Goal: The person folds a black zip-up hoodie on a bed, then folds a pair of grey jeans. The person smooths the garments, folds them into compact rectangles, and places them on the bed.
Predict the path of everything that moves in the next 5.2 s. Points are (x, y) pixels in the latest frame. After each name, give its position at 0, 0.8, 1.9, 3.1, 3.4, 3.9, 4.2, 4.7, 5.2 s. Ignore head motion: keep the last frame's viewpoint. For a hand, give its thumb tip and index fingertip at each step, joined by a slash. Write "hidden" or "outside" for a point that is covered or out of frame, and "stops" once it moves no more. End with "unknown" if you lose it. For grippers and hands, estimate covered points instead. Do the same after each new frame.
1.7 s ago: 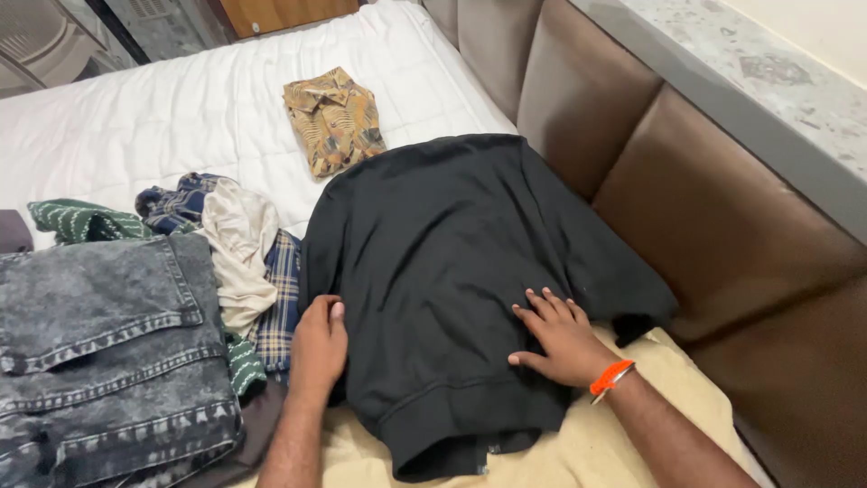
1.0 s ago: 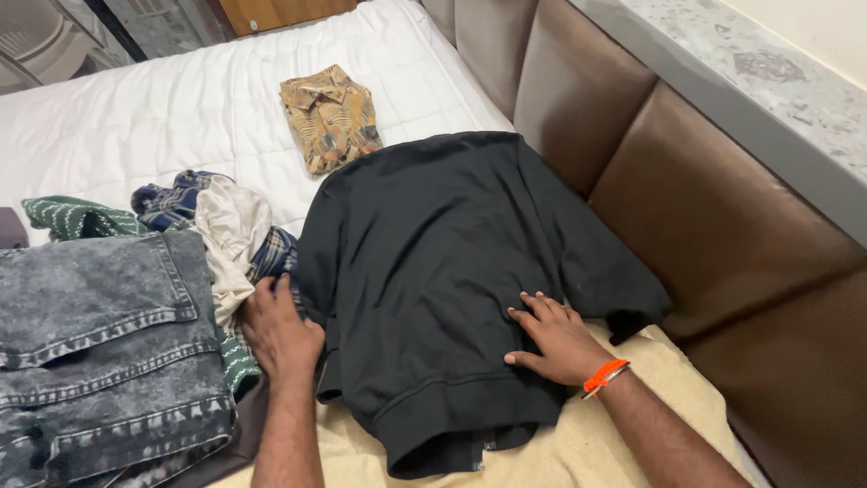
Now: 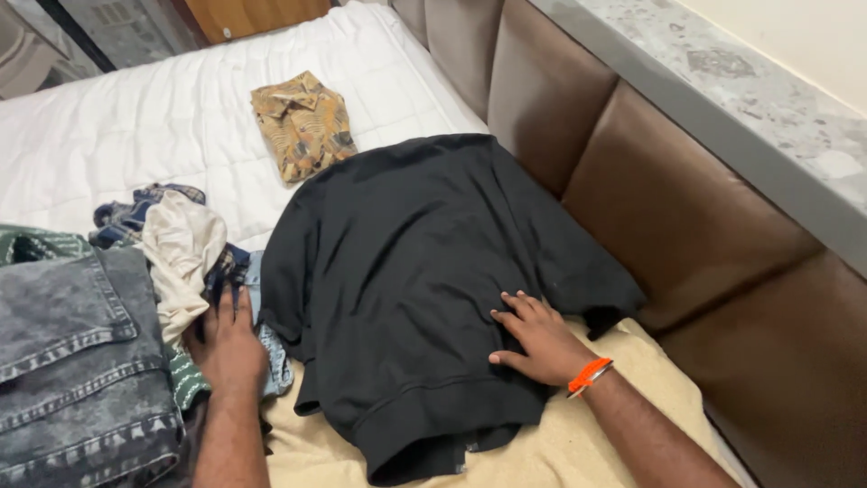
left hand: (256, 325)/(244, 289) (366, 429)/(374, 372) (481, 457)/(472, 393) (576, 380)/(562, 349) (507, 283)/(475, 261) (437, 210)/(446, 216) (311, 168)/(331, 175) (278, 239)/(229, 229) (421, 169)/(391, 160)
right hand: (495, 360)/(497, 314) (550, 370)/(525, 353) (527, 409)/(529, 378) (632, 266)/(636, 257) (533, 304)/(529, 291) (520, 301)/(536, 278) (526, 322)/(524, 297) (471, 402)/(458, 378) (483, 386)/(472, 358)

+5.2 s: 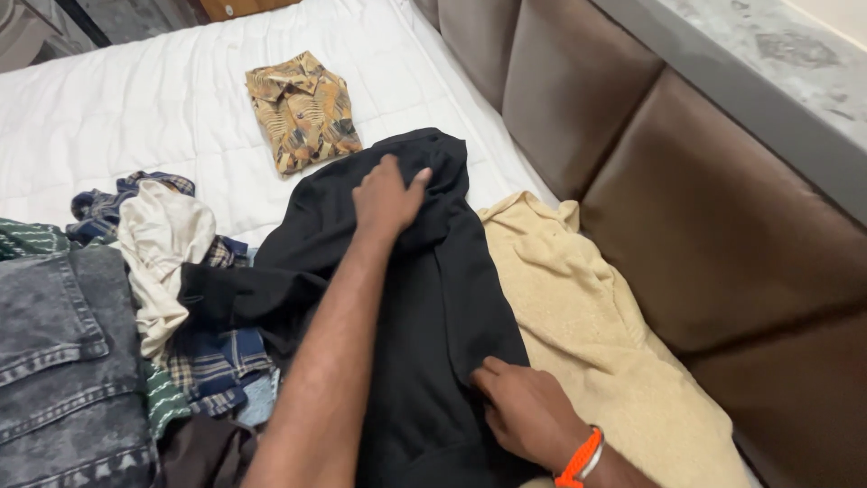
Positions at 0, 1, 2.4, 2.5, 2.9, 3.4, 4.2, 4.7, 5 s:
black zip-up hoodie: (406, 301) (408, 276) (398, 308) (398, 308) (405, 316) (402, 332) (392, 314) (392, 308) (396, 307)
left hand: (424, 169)/(392, 158) (374, 117)/(364, 122) (352, 226)/(307, 188) (350, 233)/(295, 190) (315, 257)/(288, 245) (321, 339)/(297, 322) (379, 371)/(408, 345) (384, 299)/(411, 305) (403, 300)/(366, 261)
right hand: (488, 416)/(476, 384) (489, 426)/(453, 394) (499, 479)/(492, 443) (485, 472)/(489, 435) (474, 420)/(478, 391) (467, 419)/(469, 391) (384, 364)/(402, 319) (436, 295)/(420, 284) (465, 288)/(462, 264)

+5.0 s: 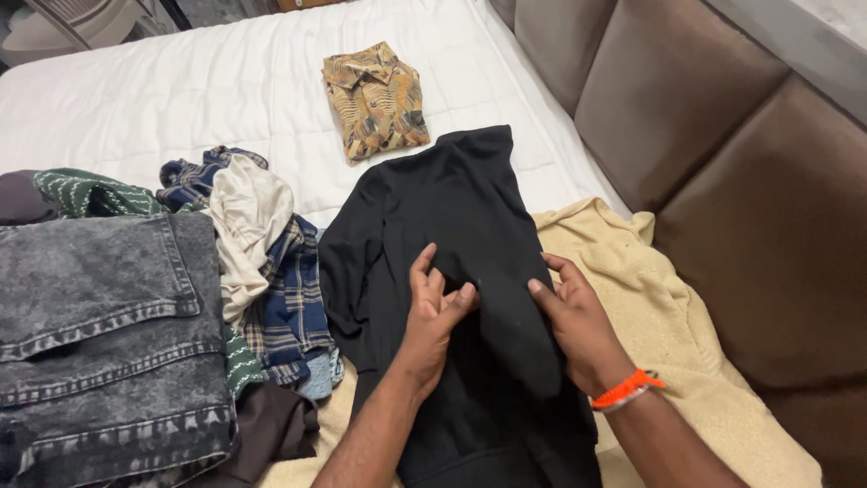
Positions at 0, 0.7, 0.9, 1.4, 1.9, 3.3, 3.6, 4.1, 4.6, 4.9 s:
black zip-up hoodie: (461, 291) (473, 289) (475, 286) (481, 288) (482, 289) (481, 296) (473, 301) (463, 293) (466, 294) (487, 290)
left hand: (472, 285)/(433, 243) (485, 291)/(449, 240) (501, 298)/(464, 245) (497, 300)/(478, 249) (510, 317)/(493, 261) (478, 262)/(471, 230) (380, 275)/(347, 257) (370, 269)/(324, 233) (353, 245)/(332, 251) (439, 262)/(418, 237)
right hand: (533, 281)/(529, 257) (546, 328)/(560, 273) (576, 343)/(565, 312) (580, 376)/(569, 349) (552, 431)/(554, 377) outside/(480, 425) (465, 431)/(476, 407) (452, 400)/(468, 389) (454, 394)/(466, 381) (457, 384)/(482, 299)

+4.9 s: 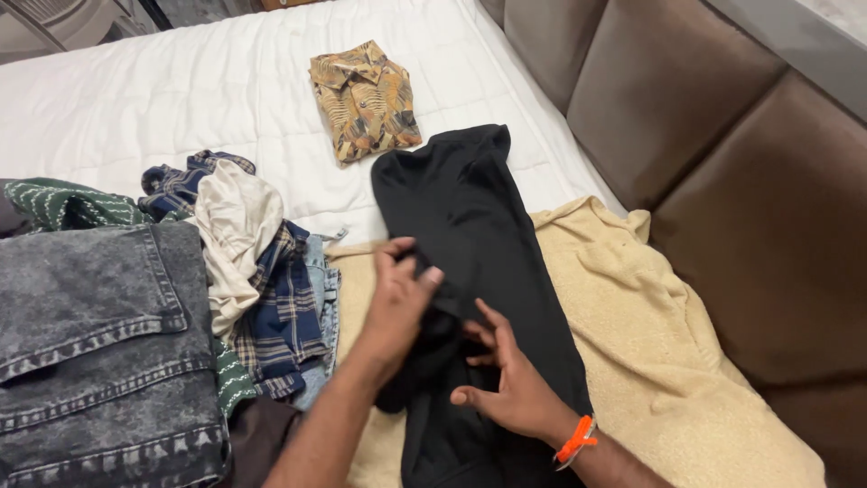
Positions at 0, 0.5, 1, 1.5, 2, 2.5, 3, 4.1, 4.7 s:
black zip-up hoodie: (481, 296) (482, 297) (485, 294) (501, 290) (499, 295) (504, 300) (512, 298) (502, 273) (507, 287)
left hand: (431, 267)/(409, 241) (436, 272)/(446, 266) (435, 312)/(401, 269) (479, 310)/(465, 286) (448, 447)/(430, 390) (507, 400)/(485, 353) (482, 289)/(485, 283) (486, 162)/(477, 140) (531, 255)/(527, 215)
right hand: (452, 393)/(476, 304) (536, 303)/(516, 294) (559, 247)/(547, 225) (666, 198)/(641, 167) (606, 213)/(612, 187) (633, 209)/(631, 188) (657, 212)/(657, 171) (667, 211)/(668, 214) (720, 208)/(724, 206)

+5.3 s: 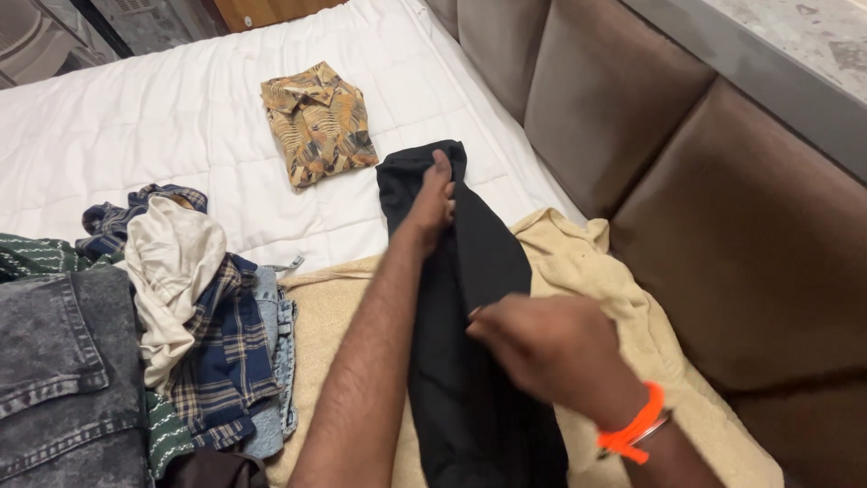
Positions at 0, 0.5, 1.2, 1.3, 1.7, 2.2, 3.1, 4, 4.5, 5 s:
black zip-up hoodie: (469, 305) (465, 306) (467, 306) (464, 307) (471, 317) (466, 309) (454, 334) (454, 345) stops
left hand: (442, 155)/(438, 160) (426, 191)/(388, 158) (431, 211)/(385, 188) (422, 219)/(386, 198) (475, 234)/(447, 190) (473, 238)/(433, 204) (463, 438)/(402, 364) (435, 438)/(400, 389) (393, 439)/(425, 403) (395, 464)/(428, 411)
right hand: (480, 325)/(488, 313) (471, 438)/(447, 405) (461, 461)/(442, 423) (459, 470)/(454, 444) outside/(431, 460) outside/(428, 453) (507, 433)/(533, 362) (564, 470)/(508, 374) (536, 433)/(495, 407) (545, 427)/(511, 410)

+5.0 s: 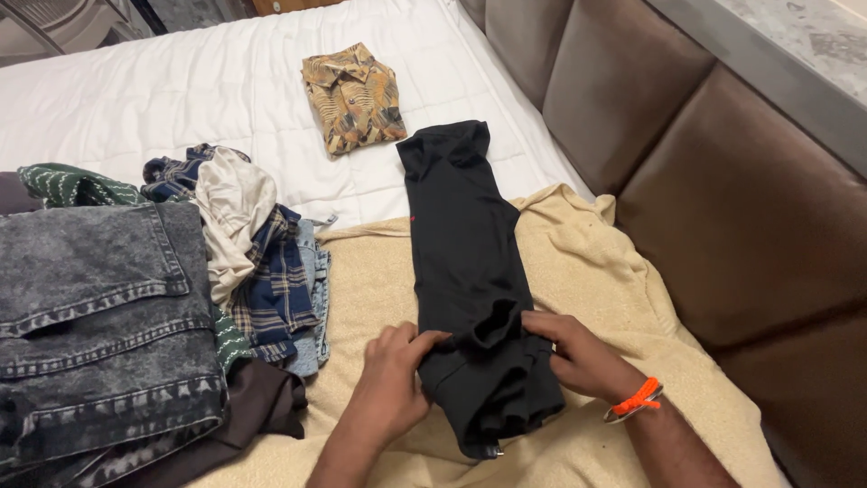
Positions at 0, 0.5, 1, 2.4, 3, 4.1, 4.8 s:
black zip-up hoodie: (471, 285) (469, 278) (466, 268) stops
left hand: (414, 379)/(445, 338) (449, 377)/(447, 363) (442, 307)/(452, 334) (451, 310)/(449, 315) (408, 297)/(418, 312) (467, 313)/(442, 277) (464, 319)/(414, 284)
right hand: (546, 354)/(517, 337) (522, 371)/(500, 336) (515, 291)/(525, 304) (519, 283)/(520, 297) (533, 273)/(536, 297) (523, 282)/(533, 282) (483, 317)/(493, 273)

